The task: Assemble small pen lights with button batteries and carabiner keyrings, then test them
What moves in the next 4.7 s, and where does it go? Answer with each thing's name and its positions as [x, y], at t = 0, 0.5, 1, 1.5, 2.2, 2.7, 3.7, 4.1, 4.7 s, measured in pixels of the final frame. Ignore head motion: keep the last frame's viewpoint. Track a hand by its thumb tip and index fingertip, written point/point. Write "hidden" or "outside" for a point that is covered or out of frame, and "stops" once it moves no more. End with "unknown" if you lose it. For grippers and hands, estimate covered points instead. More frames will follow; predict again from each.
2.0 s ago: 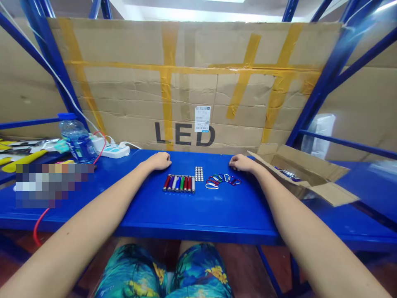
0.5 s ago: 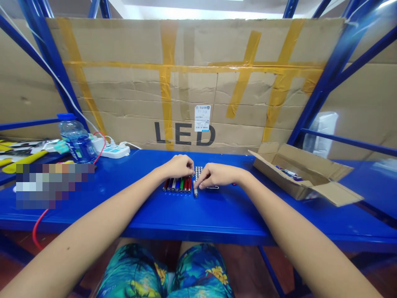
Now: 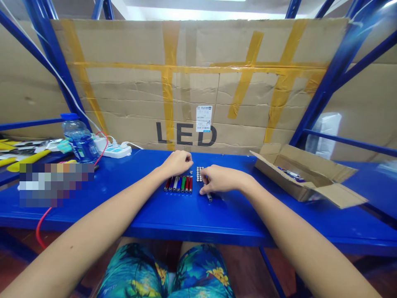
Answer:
silver pen light: [208, 194] [213, 166] [214, 162] [214, 161] [214, 161] [214, 160] [207, 165] [208, 164] [213, 163]
button battery: [203, 180] [203, 180] [203, 180] [203, 180] hidden hidden [205, 161] [208, 159] hidden
left hand: [192, 162]/[191, 165] [196, 170]/[196, 172] [199, 176]/[202, 180] [197, 174]/[203, 178] [200, 180]/[206, 186] [198, 182]/[199, 185] [205, 161]/[205, 161] [205, 162]/[208, 160] [201, 183]/[202, 186]
right hand: [202, 195]/[207, 188] [217, 173]/[217, 170] [217, 167]/[217, 165] [217, 166]/[216, 164] [217, 167]/[216, 165] [217, 165]/[215, 161] [210, 170]/[208, 169] [210, 167]/[208, 165] [220, 166]/[212, 167]

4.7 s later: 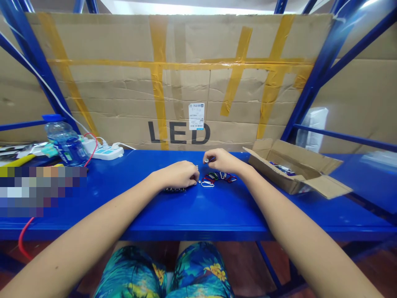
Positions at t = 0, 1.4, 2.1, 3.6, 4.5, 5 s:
silver pen light: [207, 161] [203, 162] [207, 160] [203, 162] [201, 161] [199, 160]
button battery: [199, 182] [202, 159] hidden hidden hidden hidden
button battery: hidden hidden [200, 182] [191, 158] hidden hidden
left hand: [195, 182]/[196, 184] [202, 161]/[203, 162] [199, 182]/[200, 186] [190, 159]/[192, 161] stops
right hand: [213, 164]/[206, 165] [204, 169]/[200, 166] [211, 164]/[205, 164] [204, 167]/[200, 165] [197, 163]/[200, 160] [197, 160]/[197, 162]

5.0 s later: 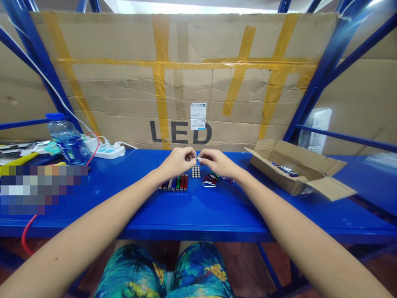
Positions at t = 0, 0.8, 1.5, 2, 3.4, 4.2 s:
silver pen light: [200, 160] [200, 159] [200, 159] [200, 160] [193, 153] [196, 155]
silver carabiner keyring: [209, 185] [209, 185] [209, 185] [209, 185] [208, 161] [202, 157]
left hand: [194, 161]/[195, 161] [195, 162]/[196, 162] [197, 161]/[196, 161] [197, 162]/[197, 162] [199, 156]/[200, 151] [198, 157]/[198, 158]
right hand: [199, 160]/[198, 162] [200, 159]/[200, 163] [201, 160]/[201, 162] [200, 160]/[200, 164] [206, 158]/[207, 159] [199, 158]/[203, 163]

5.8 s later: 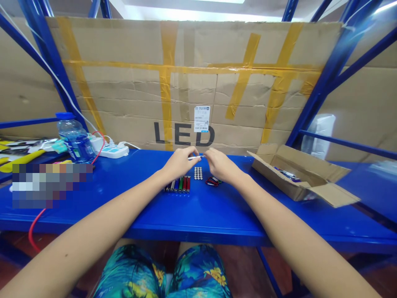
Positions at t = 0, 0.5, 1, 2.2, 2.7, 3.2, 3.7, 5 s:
silver pen light: [195, 157] [194, 152] [200, 159] [203, 155] stops
left hand: [200, 159]/[199, 158] [197, 154]/[197, 153] [205, 162]/[203, 158] [180, 133]/[197, 143] stops
right hand: [208, 158]/[204, 162] [212, 153]/[207, 154] [204, 160]/[204, 164] [209, 155]/[209, 161] [207, 157]/[209, 163] [208, 155]/[209, 163] [208, 156]/[208, 164] [207, 154]/[211, 163]

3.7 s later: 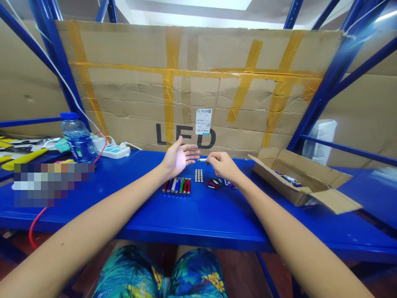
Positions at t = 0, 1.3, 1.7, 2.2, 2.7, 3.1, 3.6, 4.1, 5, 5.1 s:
left hand: [183, 135]/[198, 148] [182, 135]/[198, 148] [182, 135]/[198, 147] [182, 135]/[198, 148] [183, 135]/[199, 148] [204, 162]/[205, 159] [197, 160]/[199, 158] [196, 165]/[196, 165] [194, 167]/[203, 170] [194, 167]/[203, 171]
right hand: [209, 158]/[208, 166] [208, 157]/[212, 166] [207, 156]/[211, 166] [206, 157]/[210, 167] [208, 157]/[210, 167] [204, 156]/[206, 167] [210, 162]/[208, 163] [208, 166]/[205, 167] [211, 167]/[200, 166] [211, 167]/[200, 166]

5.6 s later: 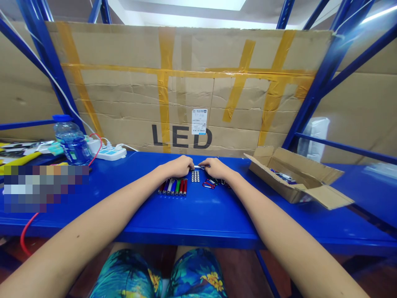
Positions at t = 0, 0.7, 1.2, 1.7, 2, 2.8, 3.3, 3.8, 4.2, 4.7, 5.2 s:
left hand: [187, 167]/[194, 171] [182, 171]/[182, 171] [183, 172]/[183, 172] [183, 173]/[183, 173] [178, 170]/[179, 171] [176, 171]/[180, 171] [178, 173]/[180, 172] [180, 172]/[186, 170] [191, 172]/[197, 169] [201, 187]/[205, 181] [186, 177]/[186, 179]
right hand: [207, 167]/[197, 166] [202, 168]/[197, 169] [202, 168]/[198, 169] [202, 169]/[198, 170] [201, 169]/[197, 169] [203, 166]/[198, 166] [203, 167]/[199, 167] [204, 166]/[200, 166] [207, 164]/[202, 164] [207, 165]/[202, 166] [189, 185]/[186, 189]

